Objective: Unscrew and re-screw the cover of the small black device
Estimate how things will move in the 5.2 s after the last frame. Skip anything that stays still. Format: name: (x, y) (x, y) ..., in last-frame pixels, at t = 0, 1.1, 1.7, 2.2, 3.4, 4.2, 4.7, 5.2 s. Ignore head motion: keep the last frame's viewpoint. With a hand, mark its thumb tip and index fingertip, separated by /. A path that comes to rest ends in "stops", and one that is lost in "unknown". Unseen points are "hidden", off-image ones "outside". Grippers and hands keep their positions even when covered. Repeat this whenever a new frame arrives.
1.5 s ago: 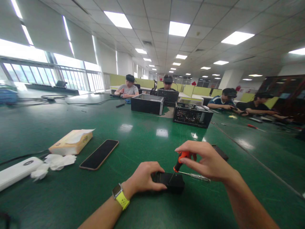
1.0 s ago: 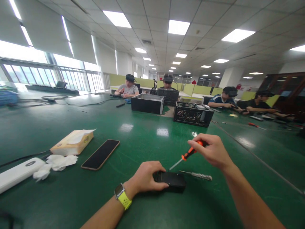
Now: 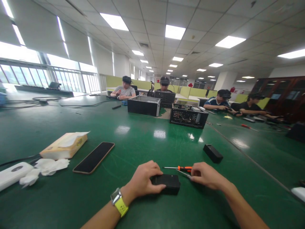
small black box device: (165, 183) (165, 182) (166, 181) (164, 179) (163, 179) stops
clear-handled tester screwdriver: (190, 177) (192, 179) (194, 176) (191, 172) (186, 178) (180, 178) stops
left hand: (164, 187)/(164, 177) (164, 183)/(163, 175) (164, 181)/(162, 174) (162, 181)/(160, 174) (160, 183)/(159, 173) (167, 188)/(169, 169) (161, 192)/(164, 166) (160, 183)/(162, 168)
right hand: (192, 178)/(194, 179) (196, 180)/(200, 181) (196, 176)/(199, 176) (192, 173)/(194, 174) (180, 170)/(183, 178) (176, 200)/(174, 163) (174, 192)/(172, 169) (180, 182)/(173, 177)

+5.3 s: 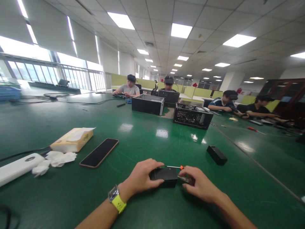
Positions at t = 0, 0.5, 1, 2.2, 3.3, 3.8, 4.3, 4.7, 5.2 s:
clear-handled tester screwdriver: (185, 179) (183, 180) (181, 180) (190, 179) (175, 175) (179, 176) (180, 173) (180, 175) (187, 170)
left hand: (162, 182)/(164, 167) (163, 182)/(164, 169) (161, 182)/(164, 169) (161, 182)/(161, 173) (161, 184)/(161, 173) (162, 185)/(161, 174) (164, 195)/(164, 168) (161, 180)/(160, 175) (157, 182)/(158, 172)
right hand: (184, 183)/(179, 179) (179, 179)/(182, 181) (177, 171)/(184, 185) (189, 176)/(196, 183) (170, 183)/(169, 172) (173, 178)/(173, 177) (173, 175)/(173, 176) (174, 178)/(174, 179) (182, 172)/(185, 178)

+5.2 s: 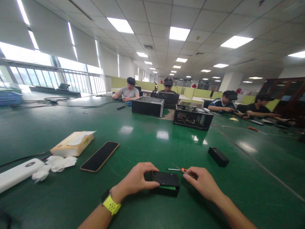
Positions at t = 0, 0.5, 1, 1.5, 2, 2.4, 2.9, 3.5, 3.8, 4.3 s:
small black box device: (165, 183) (166, 183) (167, 183) (168, 183) (167, 184) (168, 184) (190, 162) (239, 162) stops
small black box device: (219, 156) (219, 156) (219, 156) (219, 156) (219, 156) (219, 156) (219, 156) (219, 156) (219, 156) (181, 166)
clear-handled tester screwdriver: (188, 174) (189, 183) stops
left hand: (159, 186)/(160, 176) (161, 187)/(163, 175) (160, 187)/(163, 172) (157, 191)/(160, 171) (158, 191)/(160, 174) (156, 193)/(160, 175) (157, 176)/(157, 155) (154, 168)/(155, 163) (154, 169)/(156, 165) (160, 179)/(160, 162)
right hand: (184, 175)/(187, 181) (183, 178)/(182, 179) (173, 194)/(173, 178) (175, 190)/(175, 180) (174, 193)/(172, 179) (173, 195)/(171, 175) (191, 166)/(191, 161) (236, 159)/(249, 163) (220, 154)/(228, 154) (187, 173)/(185, 162)

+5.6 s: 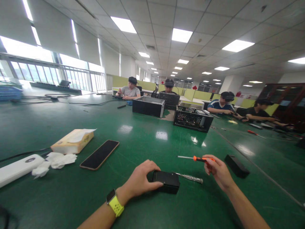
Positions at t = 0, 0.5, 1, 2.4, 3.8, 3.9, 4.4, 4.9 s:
orange and black screwdriver: (197, 159) (200, 163) (194, 165) (185, 158) (188, 160) (188, 162) (189, 165) (182, 164)
right hand: (206, 158)/(202, 159) (210, 159)/(204, 158) (204, 162)/(198, 160) (193, 154)/(188, 149) (190, 157)/(186, 148) (189, 156)/(187, 150) (187, 158)/(184, 156) (191, 149)/(193, 155)

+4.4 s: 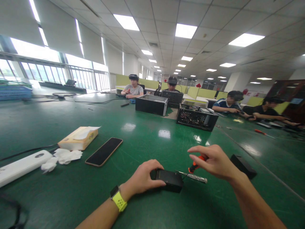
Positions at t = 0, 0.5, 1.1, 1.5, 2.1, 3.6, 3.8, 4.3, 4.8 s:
orange and black screwdriver: (194, 165) (188, 164) (184, 164) (184, 164) (184, 165) (182, 166) (187, 171) (195, 159) (192, 159)
right hand: (191, 157)/(189, 155) (196, 148)/(197, 155) (190, 151)/(191, 157) (191, 151)/(192, 156) (191, 151)/(192, 156) (194, 161)/(187, 156) (191, 164)/(187, 157) (198, 146)/(201, 152) (195, 147)/(197, 152)

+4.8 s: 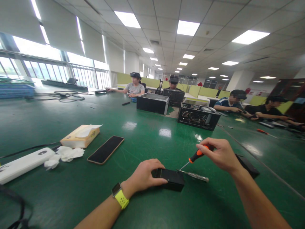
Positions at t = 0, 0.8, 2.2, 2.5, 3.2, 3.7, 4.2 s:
clear-handled tester screwdriver: (196, 176) (196, 176) (205, 179) (201, 185) (194, 185) (190, 183) (198, 180)
right hand: (197, 146)/(199, 151) (200, 150)/(199, 151) (213, 184)/(216, 186) (210, 190)/(212, 190) (198, 187)/(202, 191) (192, 190)/(195, 190) (196, 179)/(200, 181)

